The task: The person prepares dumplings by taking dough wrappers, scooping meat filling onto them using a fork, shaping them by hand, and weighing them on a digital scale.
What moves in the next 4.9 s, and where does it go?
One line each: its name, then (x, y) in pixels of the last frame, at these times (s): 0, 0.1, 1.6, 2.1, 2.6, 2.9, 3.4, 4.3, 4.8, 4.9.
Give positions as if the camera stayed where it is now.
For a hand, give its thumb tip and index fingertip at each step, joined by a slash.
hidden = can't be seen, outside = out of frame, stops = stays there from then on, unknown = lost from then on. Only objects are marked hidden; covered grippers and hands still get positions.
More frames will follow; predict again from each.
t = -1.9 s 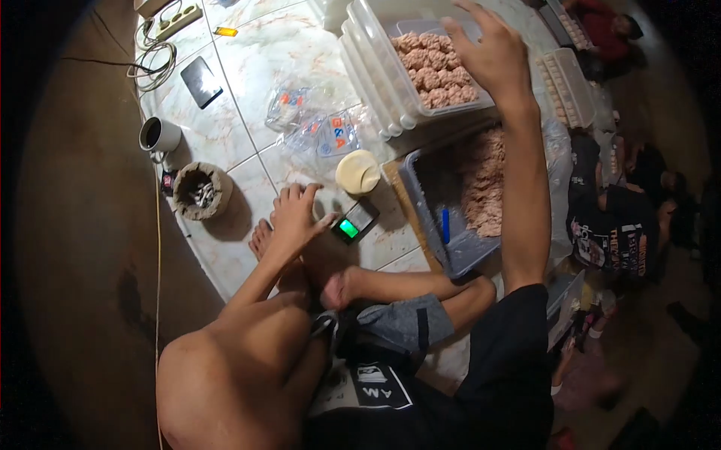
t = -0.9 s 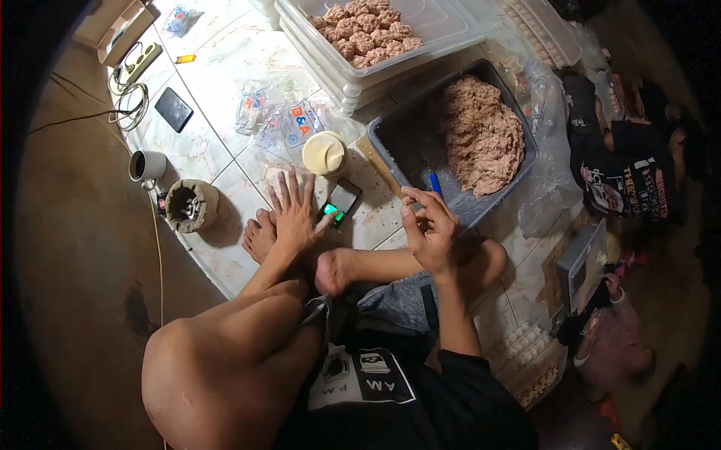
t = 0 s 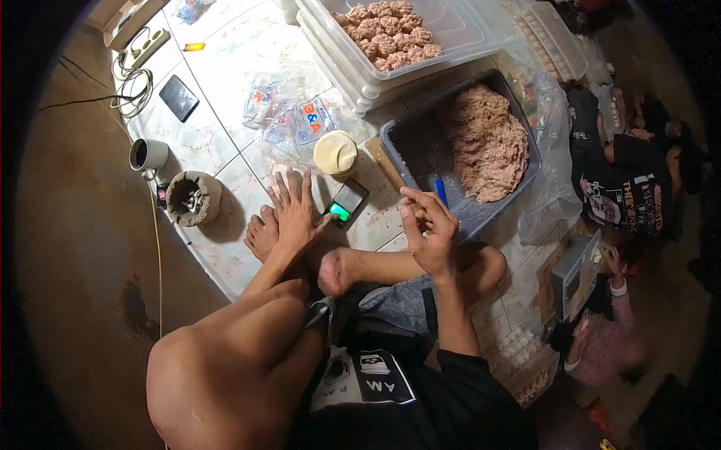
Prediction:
blue-handled fork: (439, 186) (439, 186) (490, 179) (482, 179) (473, 179) (469, 179) (456, 192) (454, 175) (389, 206) (394, 207)
round dough wrapper / dumpling: hidden hidden (344, 147) (345, 146) (345, 147) (316, 125) (338, 160) (344, 171) (345, 176) (340, 176)
left hand: (332, 212)/(306, 170) (332, 216)/(308, 170) (346, 167)/(346, 153) (344, 158)/(347, 151) (345, 159)/(347, 151) (297, 97)/(310, 99) (326, 137)/(350, 138) (333, 145)/(357, 142) (310, 139)/(365, 151) (299, 143)/(354, 150)
right hand: (406, 209)/(406, 189) (420, 201)/(421, 182) (487, 188)/(487, 183) (461, 182)/(461, 186) (470, 187)/(469, 189) (472, 189)/(470, 190) (460, 200)/(456, 198) (463, 177)/(461, 180) (392, 210)/(389, 199) (400, 211)/(398, 202)

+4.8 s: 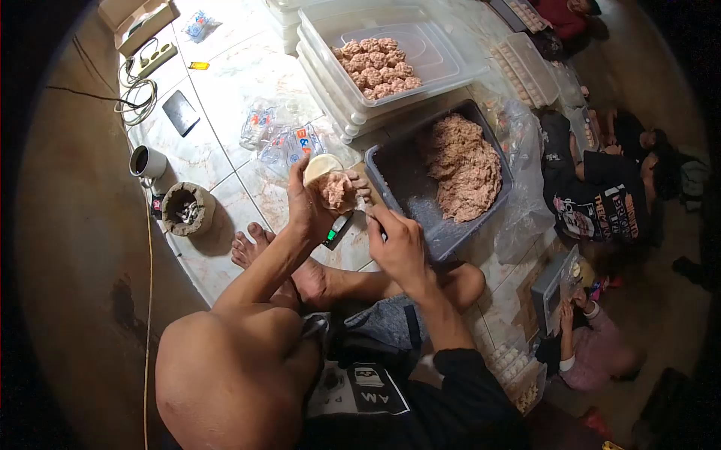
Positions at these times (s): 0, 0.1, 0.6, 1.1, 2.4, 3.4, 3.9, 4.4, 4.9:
blue-handled fork: (373, 217) (377, 217) (406, 200) (484, 216) (390, 214) (387, 222) (392, 218) (420, 219) (388, 232)
round dough wrapper / dumpling: (335, 191) (330, 192) (333, 181) (328, 183) (342, 189) (358, 205) (361, 179) (349, 189) (344, 190)
left hand: (306, 156)/(352, 170) (295, 161)/(342, 169) (304, 152)/(346, 159) (305, 155)/(341, 160) (318, 150)/(360, 171) (375, 219)/(367, 201) (385, 213)/(368, 165) (380, 209)/(363, 187) (386, 210)/(365, 190)
right hand: (376, 220)/(373, 211) (383, 220)/(381, 213) (408, 208)/(407, 199) (486, 216)/(488, 215) (389, 210)/(395, 202) (382, 220)/(376, 218) (405, 232)/(400, 216) (415, 222)/(412, 223) (383, 242)/(383, 238)

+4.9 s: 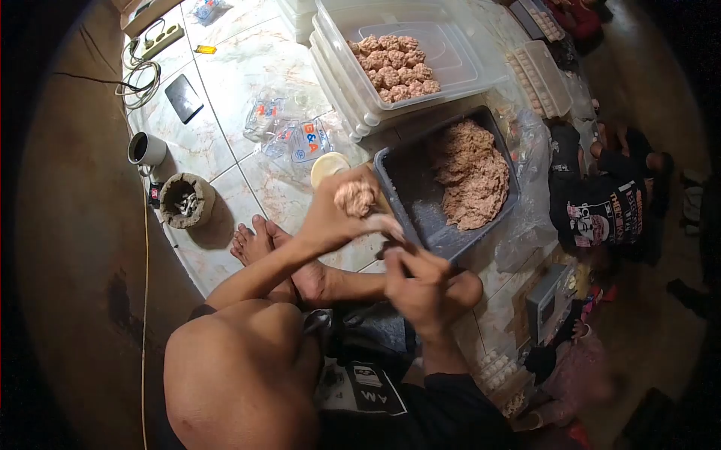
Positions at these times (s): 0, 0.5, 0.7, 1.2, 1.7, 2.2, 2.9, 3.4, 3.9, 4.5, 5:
blue-handled fork: (397, 243) (412, 233) (476, 211) (397, 240) (397, 232) (393, 224) (454, 207) hidden hidden hidden (434, 222)
round dough wrapper / dumpling: (355, 199) (369, 202) (360, 197) (366, 215) (369, 201) (367, 196) (342, 158) (340, 172) (339, 216) stops
left hand: (397, 223)/(377, 200) (376, 212)/(354, 206) (378, 216)/(361, 211) (387, 238)/(385, 224) (376, 218)/(363, 203) (373, 206)/(363, 198) (371, 174)/(351, 170) (363, 181)/(348, 168) (335, 231)/(342, 213) (339, 184)/(336, 168) (335, 187)/(338, 176)
right hand: (391, 253)/(391, 249) (414, 233)/(414, 231) (478, 210)/(479, 204) (404, 245)/(407, 241) (407, 236)/(411, 235) (395, 231)/(403, 229) (462, 216)/(463, 209) (452, 215)/(456, 215) (440, 215)/(440, 214) (436, 207)/(435, 204) (440, 228)/(439, 220)

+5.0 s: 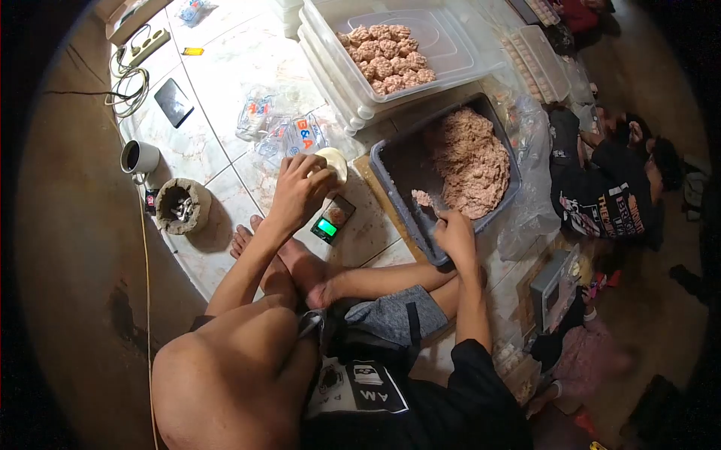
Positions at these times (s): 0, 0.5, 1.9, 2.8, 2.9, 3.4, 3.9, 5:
blue-handled fork: (435, 214) (423, 211) (378, 218) (443, 190) (399, 208) (391, 237) (398, 227) (429, 220)
round dough wrapper / dumpling: (330, 165) (349, 161) (344, 188) (334, 184) (349, 192) (355, 201) (357, 211) (345, 193)
left hand: (331, 184)/(334, 173) (336, 132)/(365, 141) (301, 148)/(354, 164) (368, 196)/(352, 181) (370, 197)/(354, 176) (382, 222)/(367, 187) (386, 234)/(375, 210) (385, 208)/(366, 194)
right hand: (441, 220)/(439, 212) (428, 223)/(426, 200) (382, 220)/(382, 214) (435, 201)/(434, 196) (393, 216)/(386, 211) (388, 240)/(386, 232) (397, 246)/(393, 234) (437, 224)/(430, 230)

